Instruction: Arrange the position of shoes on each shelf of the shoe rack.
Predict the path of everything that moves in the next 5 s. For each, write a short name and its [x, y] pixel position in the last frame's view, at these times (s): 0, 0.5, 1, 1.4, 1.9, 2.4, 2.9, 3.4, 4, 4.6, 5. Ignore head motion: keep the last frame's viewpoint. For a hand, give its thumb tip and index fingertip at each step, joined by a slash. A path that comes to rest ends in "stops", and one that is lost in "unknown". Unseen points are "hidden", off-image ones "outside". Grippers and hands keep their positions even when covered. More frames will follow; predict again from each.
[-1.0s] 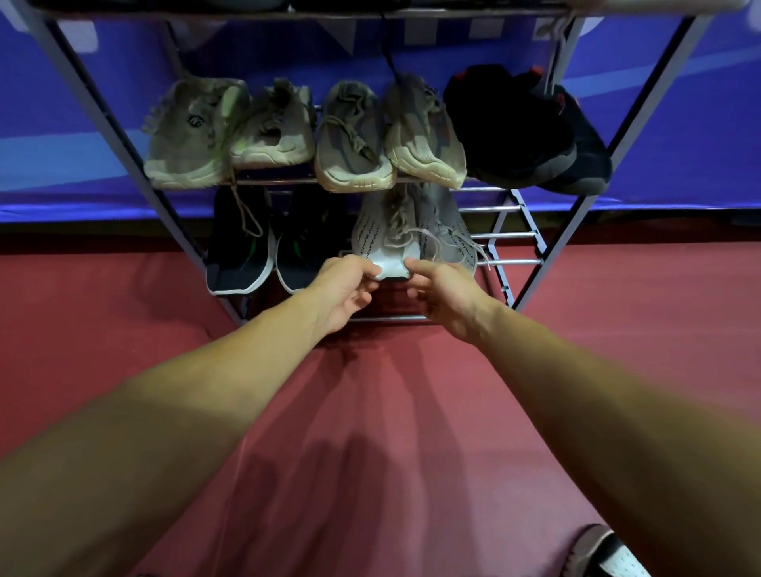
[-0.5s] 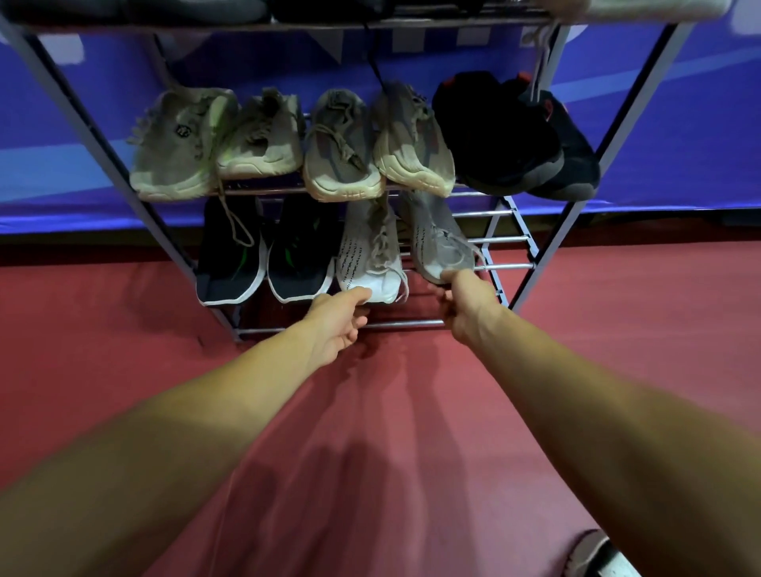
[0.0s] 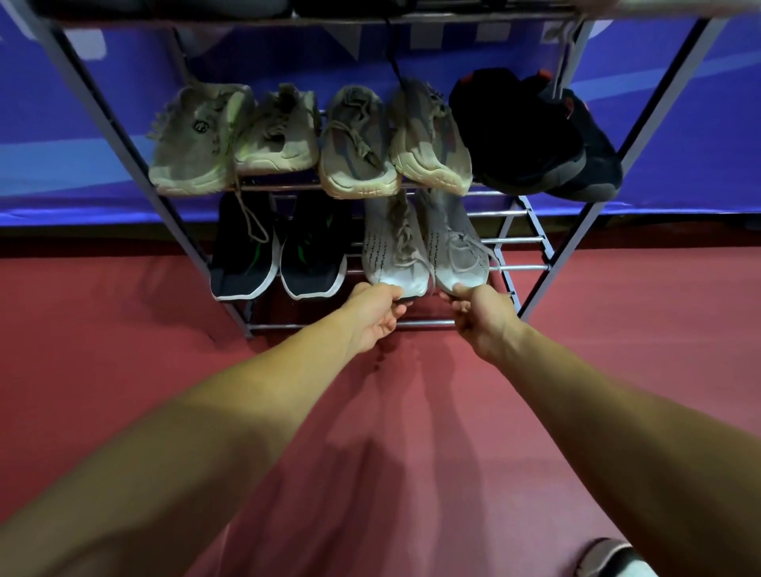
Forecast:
light gray knit sneaker: [453, 244] [473, 233] stops
gray and beige sneaker: [429, 138] [429, 138] [431, 125] [435, 127] [440, 125] [440, 130] [462, 135] stops
black shoe with red accents: [516, 131] [516, 131] [514, 119] [519, 113] [518, 110] [515, 124] [524, 88] stops
left hand: [400, 294]/[399, 290] [435, 257]/[436, 276] [445, 154]/[460, 183] [447, 174]/[457, 176] [451, 172]/[462, 175] [458, 172]/[461, 197] [479, 47]/[492, 78] outside outside outside outside
right hand: [452, 295]/[449, 291] [458, 250]/[456, 259] [534, 158]/[529, 168] [543, 150]/[519, 159] [547, 143]/[527, 150] [535, 162]/[517, 183] outside outside outside outside outside

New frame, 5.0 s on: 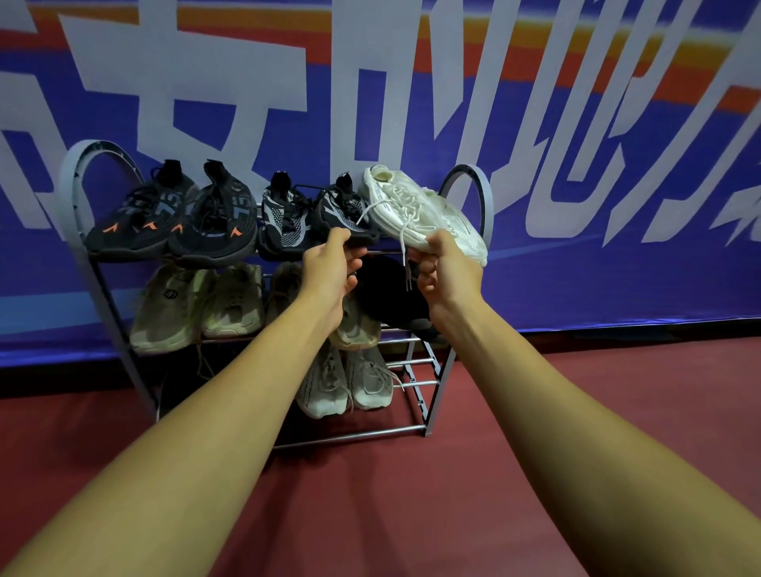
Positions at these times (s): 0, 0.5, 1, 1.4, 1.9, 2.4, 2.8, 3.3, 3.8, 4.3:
gray and beige sneaker: [284, 289] [284, 289] [284, 289] [284, 289] [284, 289] [284, 289] [284, 289] [288, 304] [291, 308] [293, 308]
left hand: [349, 235]/[358, 242] [356, 244]/[361, 251] [357, 239]/[361, 253] [359, 236]/[362, 250] [356, 236]/[360, 252] [286, 302]/[290, 317] [227, 321]/[232, 337] [234, 350]/[237, 351] [227, 347]/[232, 346] [242, 342]/[239, 360]
right hand: [426, 245]/[418, 247] [431, 240]/[426, 254] [425, 242]/[413, 260] [425, 238]/[416, 271] [423, 234]/[410, 260] [321, 310]/[328, 331] [285, 338]/[293, 355] [307, 342]/[304, 338] [309, 343]/[303, 352] [310, 353]/[317, 378]

